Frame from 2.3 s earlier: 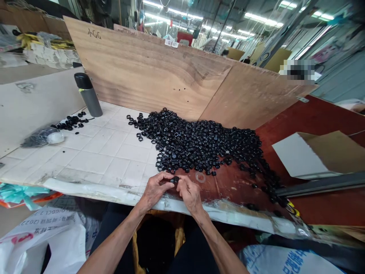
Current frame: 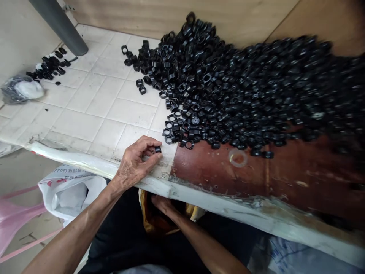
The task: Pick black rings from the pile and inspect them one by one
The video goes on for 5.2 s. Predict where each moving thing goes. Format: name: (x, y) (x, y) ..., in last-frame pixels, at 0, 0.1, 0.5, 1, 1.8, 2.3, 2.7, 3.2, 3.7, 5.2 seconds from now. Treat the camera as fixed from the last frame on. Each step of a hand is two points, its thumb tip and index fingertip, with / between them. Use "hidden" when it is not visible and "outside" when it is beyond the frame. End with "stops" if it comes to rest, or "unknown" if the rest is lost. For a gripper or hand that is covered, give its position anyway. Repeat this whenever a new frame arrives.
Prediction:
black plastic ring: (158, 149) (158, 150) (183, 149) (189, 150) (192, 150) (191, 150) (191, 151) (191, 149) (192, 149) (187, 154)
black plastic insert: hidden hidden (218, 168) (196, 152) (201, 151) (199, 149) (195, 151) hidden hidden (208, 155)
left hand: (162, 155)/(162, 145) (162, 156)/(162, 146) (183, 156)/(178, 143) (193, 157)/(192, 144) (194, 160)/(192, 145) (194, 158)/(190, 145) (193, 158)/(191, 147) (194, 157)/(191, 146) (191, 156)/(188, 145) (190, 160)/(190, 150)

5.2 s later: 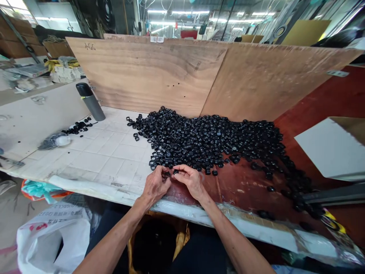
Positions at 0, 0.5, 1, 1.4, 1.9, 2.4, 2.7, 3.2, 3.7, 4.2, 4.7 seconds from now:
black plastic ring: (166, 175) (168, 175) (170, 174) (172, 174) (172, 174) (172, 175) (170, 171) (170, 173) (169, 177) (163, 204) hidden
left hand: (168, 179)/(167, 171) (170, 180)/(167, 170) (171, 178)/(170, 172) (172, 178)/(172, 172) (172, 177)/(173, 172) (173, 178)/(174, 173) (170, 175)/(171, 170) (171, 177)/(171, 173) (172, 179)/(172, 178) (162, 209)/(166, 207) (160, 175)/(163, 167)
right hand: (174, 176)/(173, 170) (173, 176)/(171, 172) (174, 176)/(170, 172) (176, 176)/(173, 173) (175, 174)/(175, 168) (176, 172)/(178, 183) (175, 174)/(178, 185) (175, 174)/(174, 179) (173, 179)/(170, 180) (165, 204)/(167, 209) (178, 172)/(176, 165)

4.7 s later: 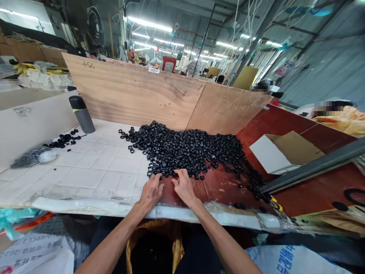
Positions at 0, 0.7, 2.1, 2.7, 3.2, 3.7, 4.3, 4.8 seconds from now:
black plastic ring: (160, 177) (168, 179) (169, 180) (169, 181) (165, 216) hidden hidden hidden
left hand: (161, 183)/(163, 176) (169, 183)/(167, 178) (169, 184)/(169, 179) (169, 184)/(171, 180) (164, 212)/(164, 210) (153, 184)/(154, 177) (159, 181)/(159, 176) (159, 181)/(158, 177)
right hand: (177, 180)/(174, 173) (176, 178)/(174, 175) (173, 180)/(172, 186) (172, 181)/(171, 183) (169, 199)/(172, 211) (178, 179)/(174, 176) (164, 180)/(163, 176) (162, 181)/(161, 178)

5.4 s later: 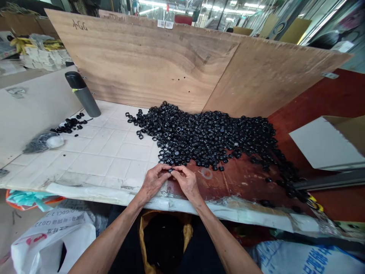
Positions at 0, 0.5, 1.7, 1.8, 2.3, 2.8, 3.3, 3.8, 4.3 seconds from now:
black plastic ring: (170, 170) (171, 171) (173, 213) (172, 214) (172, 218) hidden hidden hidden hidden
black plastic ring: hidden hidden hidden hidden hidden hidden (168, 168) (171, 169) (176, 168)
left hand: (171, 174)/(171, 169) (171, 174)/(171, 169) (167, 217)/(179, 212) (167, 219)/(180, 216) (171, 222)/(174, 220) (169, 196)/(166, 197) (169, 171)/(168, 166) (171, 173)/(174, 166) (178, 173)/(179, 166)
right hand: (173, 171)/(173, 171) (174, 174)/(172, 170) (175, 205)/(174, 219) (177, 206)/(174, 221) (174, 222)/(175, 226) (187, 186)/(191, 195) (185, 166)/(184, 163) (179, 171)/(179, 166) (182, 171)/(178, 166)

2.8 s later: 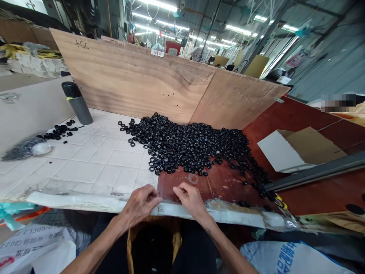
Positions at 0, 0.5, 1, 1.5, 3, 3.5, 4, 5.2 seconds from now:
black plastic ring: hidden (159, 175) (161, 176) (166, 174) (164, 177) (165, 174) (166, 173) hidden
left hand: (159, 200)/(156, 202) (159, 177)/(158, 173) (161, 179)/(164, 172) (168, 178)/(169, 172) (165, 181)/(163, 175) (166, 180)/(168, 175) (165, 176)/(165, 171) (165, 208)/(163, 208)
right hand: (175, 190)/(179, 198) (174, 173)/(173, 169) (169, 177)/(169, 172) (171, 176)/(168, 172) (167, 178)/(165, 177) (171, 173)/(168, 172) (170, 174)/(168, 179) (174, 188)/(177, 192)

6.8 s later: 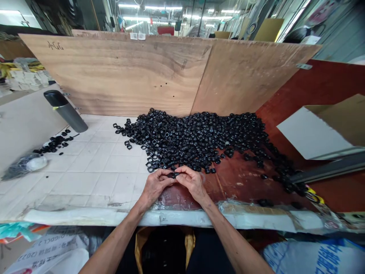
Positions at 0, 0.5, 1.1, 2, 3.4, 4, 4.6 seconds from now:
black plastic ring: (171, 175) (170, 174) (173, 175) (172, 176) (166, 195) hidden hidden
left hand: (176, 180)/(173, 175) (175, 179)/(172, 174) (175, 179)/(173, 175) (173, 178)/(173, 174) (169, 201)/(169, 196) (157, 233)/(171, 225) (173, 192)/(176, 190)
right hand: (178, 177)/(177, 173) (179, 177)/(179, 174) (176, 178)/(177, 172) (176, 177)/(177, 185) (170, 197)/(169, 200) (169, 217)/(172, 222) (190, 177)/(186, 172)

